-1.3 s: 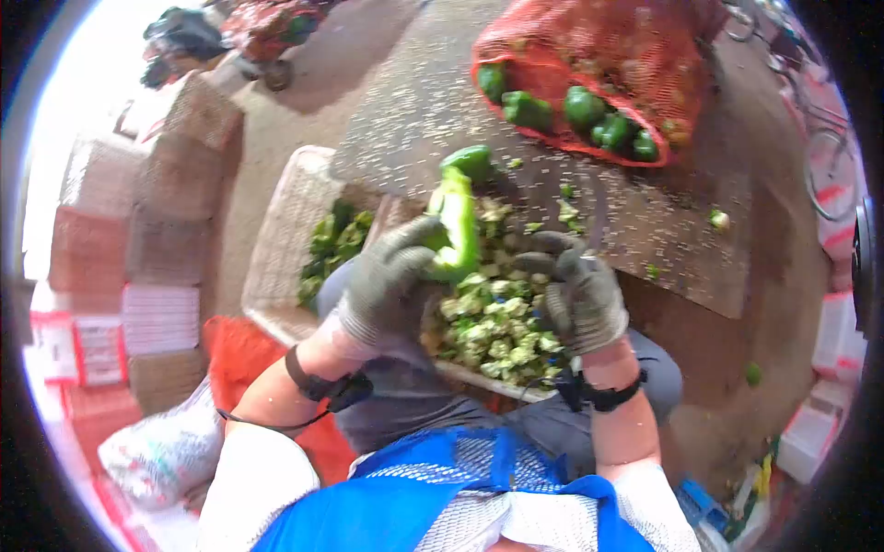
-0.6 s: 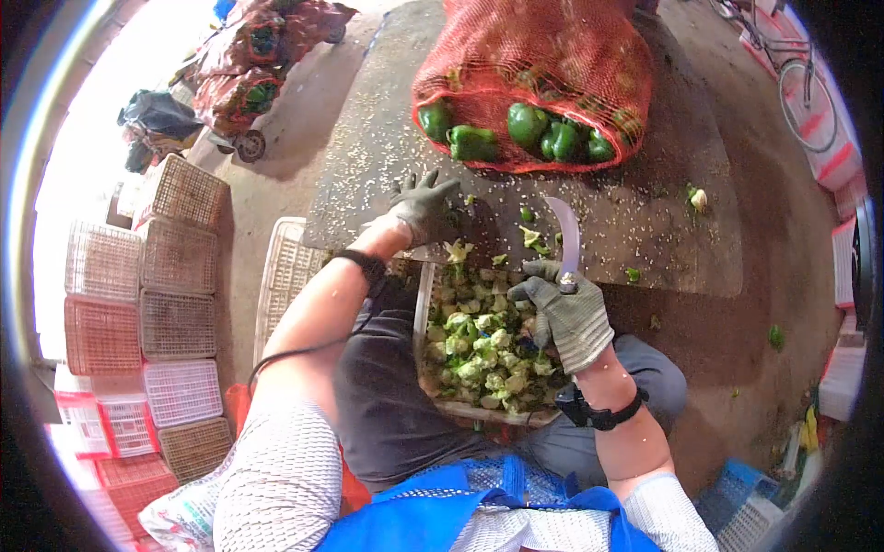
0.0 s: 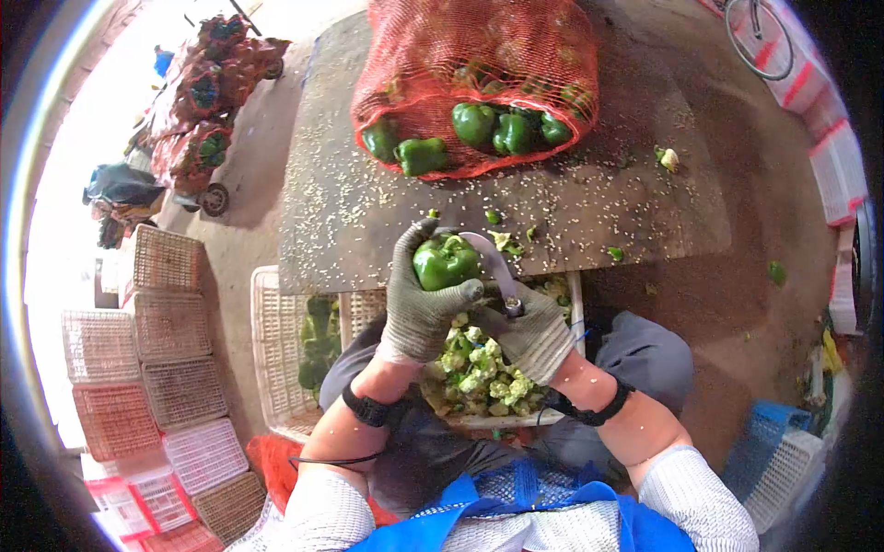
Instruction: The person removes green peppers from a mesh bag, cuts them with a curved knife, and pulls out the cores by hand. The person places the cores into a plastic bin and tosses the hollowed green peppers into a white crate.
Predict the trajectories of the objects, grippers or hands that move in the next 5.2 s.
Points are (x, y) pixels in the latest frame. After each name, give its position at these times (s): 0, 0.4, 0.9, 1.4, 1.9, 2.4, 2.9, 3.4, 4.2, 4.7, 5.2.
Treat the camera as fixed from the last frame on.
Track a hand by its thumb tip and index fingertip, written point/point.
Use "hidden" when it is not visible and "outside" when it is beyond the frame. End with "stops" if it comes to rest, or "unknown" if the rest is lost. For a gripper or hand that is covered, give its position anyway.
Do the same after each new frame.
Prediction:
curved knife: (499, 270) (469, 270) (435, 300) (494, 269) (491, 275) (498, 271) (505, 266) (480, 330) (521, 233) (496, 271) (517, 256)
green pepper: (445, 262) (433, 257) (367, 223) (462, 280) (465, 306) (477, 297) (468, 320) (455, 317) (472, 264) (484, 318) (482, 284)
green pepper half: hidden hidden hidden hidden hidden (426, 297) (250, 344) hidden hidden hidden hidden
left hand: (462, 274)/(441, 222) (469, 261)/(431, 219) (330, 203)/(368, 192) (471, 280)/(466, 255) (478, 338)/(470, 287) (428, 278)/(440, 262) (258, 335)/(238, 322) (457, 326)/(455, 330) (473, 300)/(460, 271) (488, 350)/(500, 329) (457, 335)/(451, 291)
right hand: (476, 313)/(476, 291) (469, 310)/(471, 291) (442, 327)/(440, 311) (466, 321)/(471, 282) (467, 340)/(467, 297) (477, 311)/(469, 283) (464, 342)/(469, 313) (473, 328)/(462, 313) (481, 290)/(493, 248) (476, 318)/(476, 297) (486, 275)/(477, 260)

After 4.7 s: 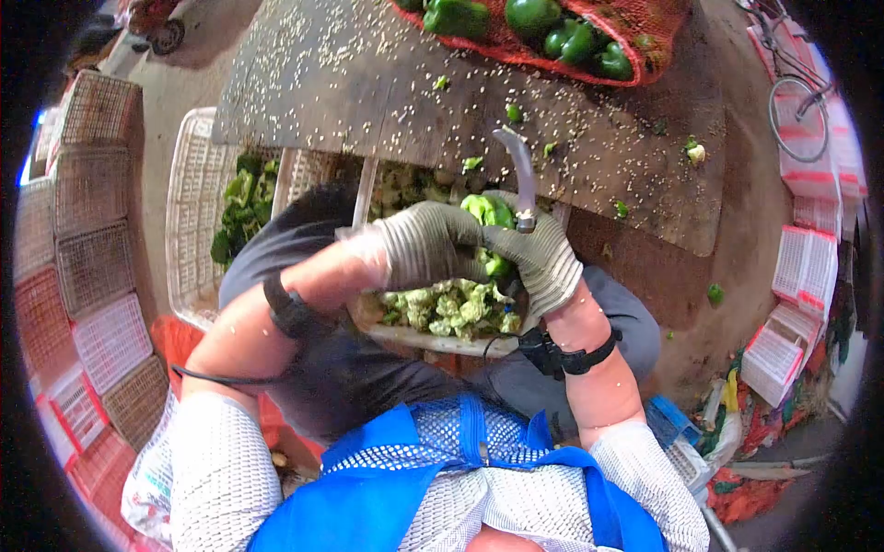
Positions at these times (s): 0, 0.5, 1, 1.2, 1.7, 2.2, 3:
curved knife: (524, 179) (570, 175) (596, 224) (638, 228) (582, 163) (522, 173) (432, 183)
green pepper: (490, 232) (513, 191) (190, 254) (214, 266) hidden hidden hidden
green pepper: (409, 3) (409, 3) (409, 3) (409, 3) outside (357, 93) (401, 63)
left hand: (487, 274)/(506, 251) (463, 247)/(480, 186) (200, 286)/(189, 267) (197, 265)/(175, 243) outside (389, 104)/(366, 56) (415, 62)/(408, 41)
right hand: (484, 229)/(481, 201) (532, 183)/(508, 158) (581, 283)/(509, 255) (615, 284)/(555, 251) (556, 192)/(528, 189) (495, 217)/(483, 203) (435, 225)/(438, 208)

